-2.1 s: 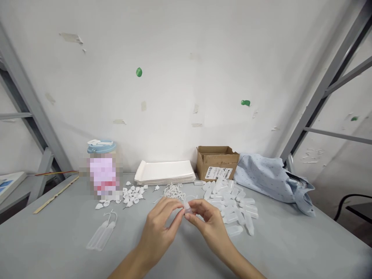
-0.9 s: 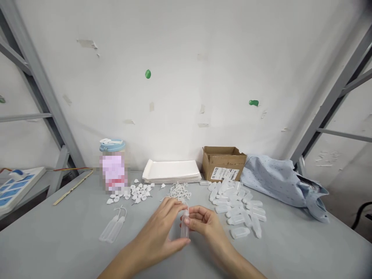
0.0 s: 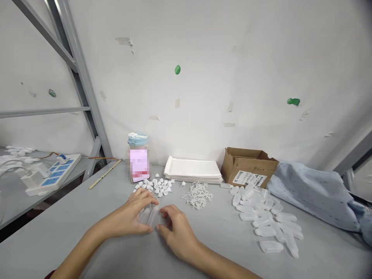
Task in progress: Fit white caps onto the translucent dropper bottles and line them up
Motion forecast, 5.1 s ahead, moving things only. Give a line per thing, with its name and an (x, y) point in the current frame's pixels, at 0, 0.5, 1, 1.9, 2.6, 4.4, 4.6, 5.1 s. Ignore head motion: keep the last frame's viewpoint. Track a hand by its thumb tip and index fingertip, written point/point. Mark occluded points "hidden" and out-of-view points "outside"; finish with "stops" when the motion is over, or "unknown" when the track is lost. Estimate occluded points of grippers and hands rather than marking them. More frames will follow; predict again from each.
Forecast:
translucent dropper bottle: hidden hidden hidden hidden hidden hidden (224, 200) (213, 213)
left hand: (147, 228)/(158, 209) (145, 230)/(157, 210) (143, 231)/(155, 211) (147, 225)/(155, 207) (187, 198)/(191, 202) (198, 202)/(199, 205) (199, 203)/(201, 205) (205, 207)/(207, 209)
right hand: (160, 228)/(157, 215) (157, 228)/(155, 213) (157, 228)/(153, 215) (161, 227)/(158, 213) (234, 196)/(230, 193) unknown

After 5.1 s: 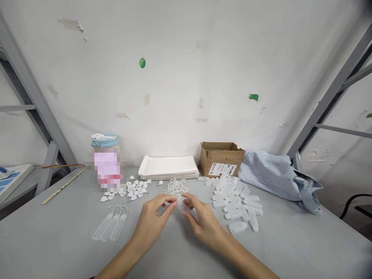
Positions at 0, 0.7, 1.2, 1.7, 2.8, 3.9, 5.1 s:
translucent dropper bottle: (185, 206) (183, 206) (183, 206) (182, 206) (181, 210) (179, 219) (124, 226)
white cap with thin strap: (176, 201) (176, 201) (175, 199) (179, 198) (183, 200) (182, 206) (131, 208)
left hand: (175, 202)/(179, 204) (174, 203)/(177, 206) (172, 203)/(178, 200) (174, 206)/(182, 205) (177, 216)/(186, 201) (174, 224)/(185, 210) (118, 236)/(132, 215)
right hand: (186, 213)/(181, 195) (186, 215)/(177, 196) (185, 212)/(179, 197) (182, 210)/(179, 200) (182, 206)/(181, 204) (176, 216)/(168, 209) (132, 237)/(127, 219)

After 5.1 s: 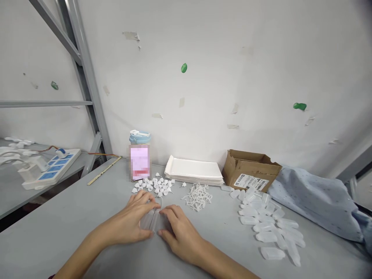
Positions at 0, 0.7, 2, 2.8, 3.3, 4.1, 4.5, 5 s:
translucent dropper bottle: (154, 221) (153, 222) (155, 222) (160, 225) (161, 225) (154, 225) stops
white cap with thin strap: (160, 205) (159, 205) (161, 204) (165, 208) (167, 208) (161, 209) stops
left hand: (148, 230)/(161, 212) (143, 233)/(159, 210) (148, 238)/(161, 215) (156, 247)/(169, 216) (157, 243)/(167, 216) (146, 235)/(160, 217) stops
right hand: (161, 234)/(157, 215) (160, 235)/(158, 217) (160, 237)/(160, 218) (176, 234)/(172, 223) (190, 235)/(186, 226) (189, 233)/(186, 227) stops

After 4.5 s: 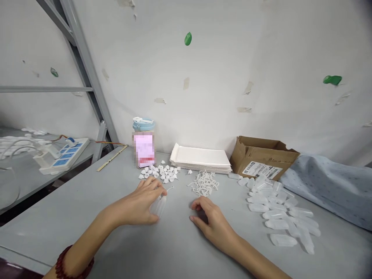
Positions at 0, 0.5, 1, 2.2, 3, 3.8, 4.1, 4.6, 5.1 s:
white cap with thin strap: (166, 193) (166, 194) (167, 193) hidden hidden hidden hidden (175, 196) (175, 196)
translucent dropper bottle: hidden hidden hidden (260, 208) (260, 208) (257, 207) (245, 192) (225, 198) (223, 202)
white cap with thin strap: hidden hidden hidden hidden (198, 177) (200, 181) (208, 187) (212, 190) (218, 192)
left hand: (153, 216)/(166, 200) (154, 218)/(166, 200) (153, 216)/(164, 200) (197, 195)/(200, 191) (199, 177)/(198, 183) (199, 182)/(197, 186) (208, 187)/(206, 189) (211, 191)/(212, 194) (214, 195)/(220, 199)
right hand: (195, 217)/(193, 212) (195, 217)/(192, 212) (195, 218)/(193, 212) (202, 223)/(198, 214) (210, 234)/(209, 230) (269, 213)/(251, 207) (244, 194)/(241, 187) (229, 207)/(236, 205) (222, 211)/(218, 189)

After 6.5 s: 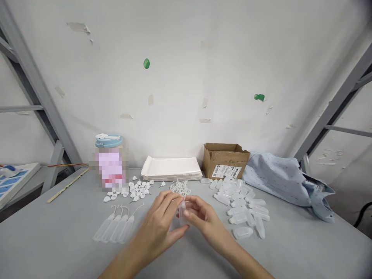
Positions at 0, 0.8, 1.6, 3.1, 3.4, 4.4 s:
translucent dropper bottle: (182, 215) (182, 218) (131, 230) (132, 231) (132, 233) hidden
white cap with thin strap: (184, 202) (184, 206) (137, 212) (137, 216) (136, 218) hidden
left hand: (183, 219)/(188, 201) (180, 227)/(188, 208) (126, 243)/(140, 218) (125, 247)/(140, 219) (125, 247)/(138, 222) (155, 217)/(158, 206)
right hand: (183, 213)/(180, 202) (180, 214)/(175, 207) (178, 216)/(182, 200) (188, 203)/(189, 192) (188, 203)/(189, 191) (199, 191)/(200, 181)

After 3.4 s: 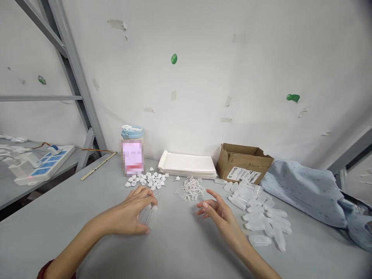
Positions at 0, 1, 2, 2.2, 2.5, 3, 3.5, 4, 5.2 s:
translucent dropper bottle: hidden hidden (235, 202) (228, 200) (211, 211) (210, 212) (209, 214) (209, 218) (211, 217)
white cap with thin strap: hidden hidden (191, 186) (192, 196) (198, 204) (196, 203) (203, 204) (201, 203) (207, 204)
left hand: (144, 230)/(155, 210) (172, 208)/(175, 198) (192, 186)/(190, 187) (196, 191)/(195, 193) (206, 202)/(206, 204) (206, 202)/(205, 207) (211, 205)/(211, 204) (208, 207)/(209, 210) (210, 205)/(213, 212)
right hand: (206, 200)/(205, 189) (217, 191)/(217, 180) (239, 204)/(231, 200) (227, 204)/(220, 193) (209, 214)/(205, 199) (208, 214)/(205, 201) (208, 212)/(204, 200) (205, 214)/(206, 209) (206, 210)/(212, 208)

